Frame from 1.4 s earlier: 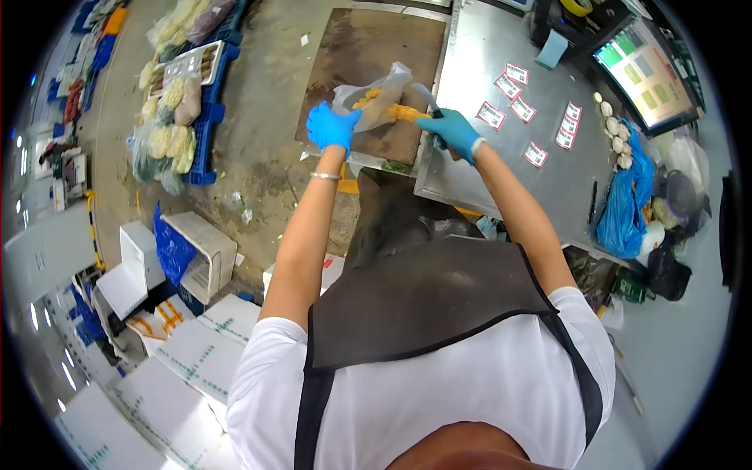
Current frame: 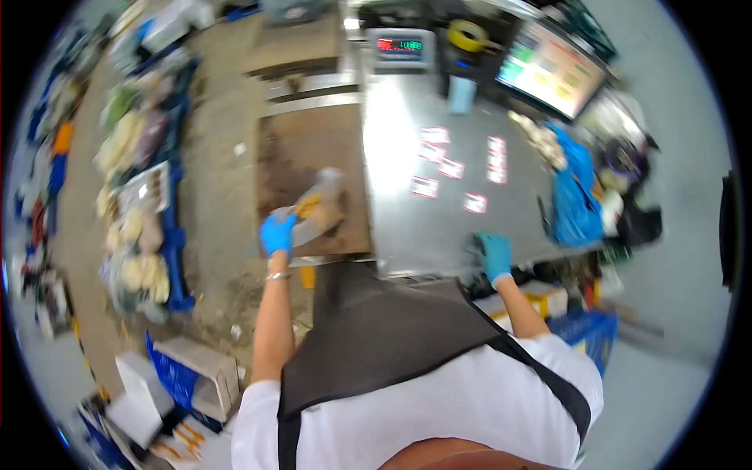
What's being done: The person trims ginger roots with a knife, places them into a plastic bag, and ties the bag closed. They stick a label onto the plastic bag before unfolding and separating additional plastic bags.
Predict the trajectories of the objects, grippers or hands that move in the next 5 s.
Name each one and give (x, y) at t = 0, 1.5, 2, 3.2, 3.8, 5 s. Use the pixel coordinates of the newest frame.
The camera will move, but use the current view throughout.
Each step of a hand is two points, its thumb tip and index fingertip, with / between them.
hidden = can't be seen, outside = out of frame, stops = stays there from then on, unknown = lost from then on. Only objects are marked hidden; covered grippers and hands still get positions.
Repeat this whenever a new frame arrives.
clear plastic bag of ginger: (313, 208) (310, 225) (429, 249) (425, 238) (425, 238) (444, 248)
curved knife with wooden handle: (475, 247) (498, 248) stops
left hand: (294, 216)/(283, 217) (199, 263)/(218, 246) (438, 238)/(446, 240) (37, 302)/(42, 288) (390, 210)/(383, 195) (453, 256)/(455, 249)
right hand: (480, 248)/(477, 236) (500, 198)/(499, 190) (508, 211)/(511, 199) (496, 203)/(498, 193) (542, 199)/(541, 187) (468, 232)/(468, 224)

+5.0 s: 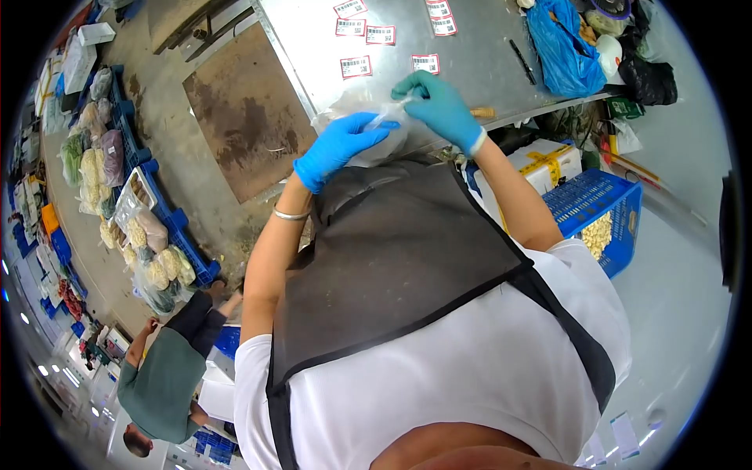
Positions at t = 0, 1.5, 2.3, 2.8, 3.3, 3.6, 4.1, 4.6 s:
clear plastic bag of ginger: (382, 132) (381, 114) (365, 119) (365, 119) (365, 119) (365, 119) (365, 119) (346, 132)
red-bordered barcode label: (425, 63) (425, 63) (370, 79) (365, 87) (355, 102) (349, 106) (363, 98) (365, 112)
left hand: (386, 140)/(390, 130) (357, 117)/(352, 111) (341, 100)/(346, 97) (342, 103)/(346, 103) (349, 108)/(348, 102) (346, 112)/(346, 106) (319, 134)/(321, 130) (344, 129)/(350, 146)
right hand: (403, 103)/(401, 93) (437, 64)/(447, 68) (366, 63)/(374, 59) (362, 67)/(370, 57) (361, 102)/(355, 101) (356, 106)/(351, 107) (385, 75)/(374, 79) (371, 124)/(355, 119)

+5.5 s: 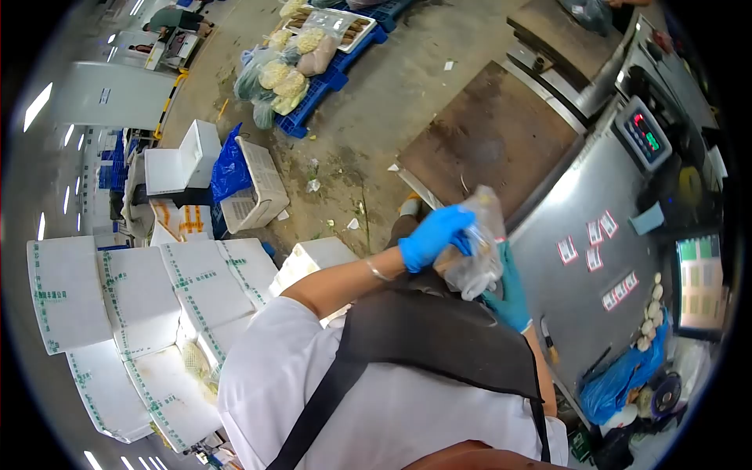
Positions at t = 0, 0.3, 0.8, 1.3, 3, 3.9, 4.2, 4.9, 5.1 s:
clear plastic bag of ginger: (475, 243) (360, 143) (305, 111) (256, 74) hidden hidden hidden hidden hidden
red-bordered barcode label: (499, 236) (392, 153) (335, 122) (311, 89) hidden hidden hidden hidden hidden
left hand: (467, 217)/(473, 226) (361, 162)/(368, 168) (318, 127)/(322, 132) (276, 87)/(283, 90) (241, 63)/(247, 65) (329, 167)/(331, 171) (392, 197)/(392, 198) (504, 246)/(495, 244) (507, 253)/(497, 255)
right hand: (481, 287)/(499, 248) (424, 201)/(434, 180) (367, 144)/(379, 127) (295, 87)/(290, 81) (295, 66)/(300, 69) (324, 265)/(330, 263) (368, 269)/(376, 268) (489, 302)/(484, 304) (497, 279)/(494, 278)

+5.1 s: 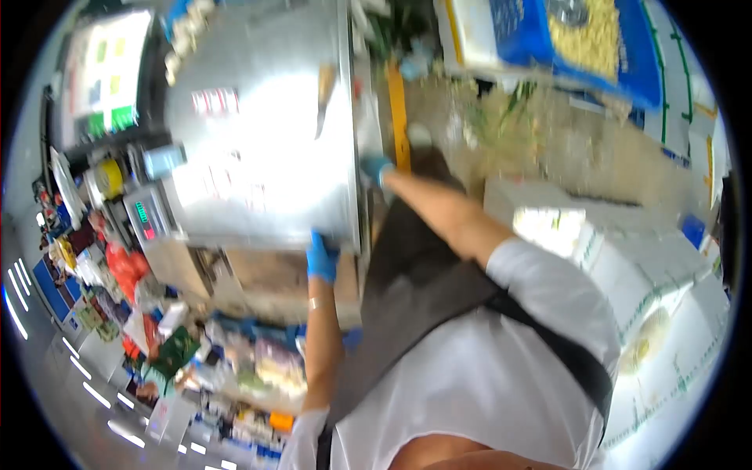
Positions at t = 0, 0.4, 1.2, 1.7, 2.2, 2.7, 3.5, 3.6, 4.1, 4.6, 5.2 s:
left hand: (314, 229)/(326, 233) (316, 231)/(320, 230) (284, 221)/(283, 223) (309, 1)/(309, 3) outside outside outside outside outside outside outside
right hand: (358, 172)/(362, 169) (410, 114)/(414, 110) outside outside outside outside unknown

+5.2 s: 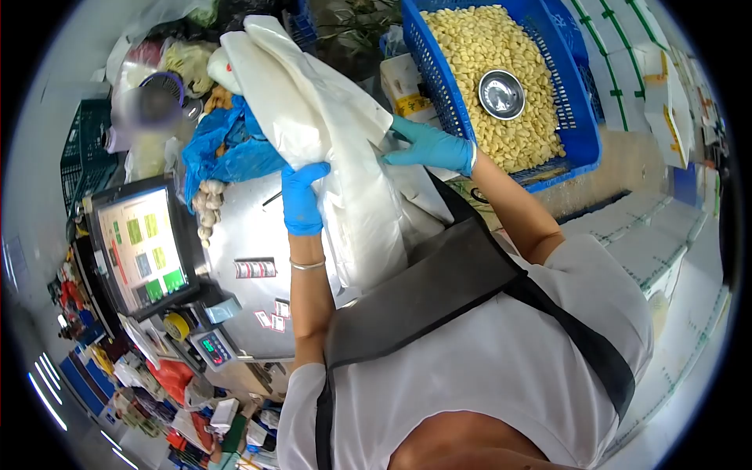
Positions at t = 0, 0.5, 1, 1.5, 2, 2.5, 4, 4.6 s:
folded stack of white plastic bags: (341, 159) (352, 74) (336, 53) (334, 55) (307, 59) (310, 63) (310, 63) hidden
single translucent plastic bag: hidden hidden hidden hidden hidden hidden (353, 108) (373, 268)
left hand: (327, 167)/(321, 139) (333, 68)/(318, 56) (355, 59)/(344, 49) (312, 58)/(315, 50) (278, 45)/(276, 46) (276, 44)/(274, 45) (344, 96)/(346, 99) (418, 295)/(403, 284)
right hand: (380, 155)/(378, 126) (391, 38)/(387, 41) (352, 36)/(351, 38) (312, 36)/(316, 36) (327, 59)/(333, 59) (325, 58)/(332, 60) (355, 126)/(362, 127) (408, 274)/(400, 271)

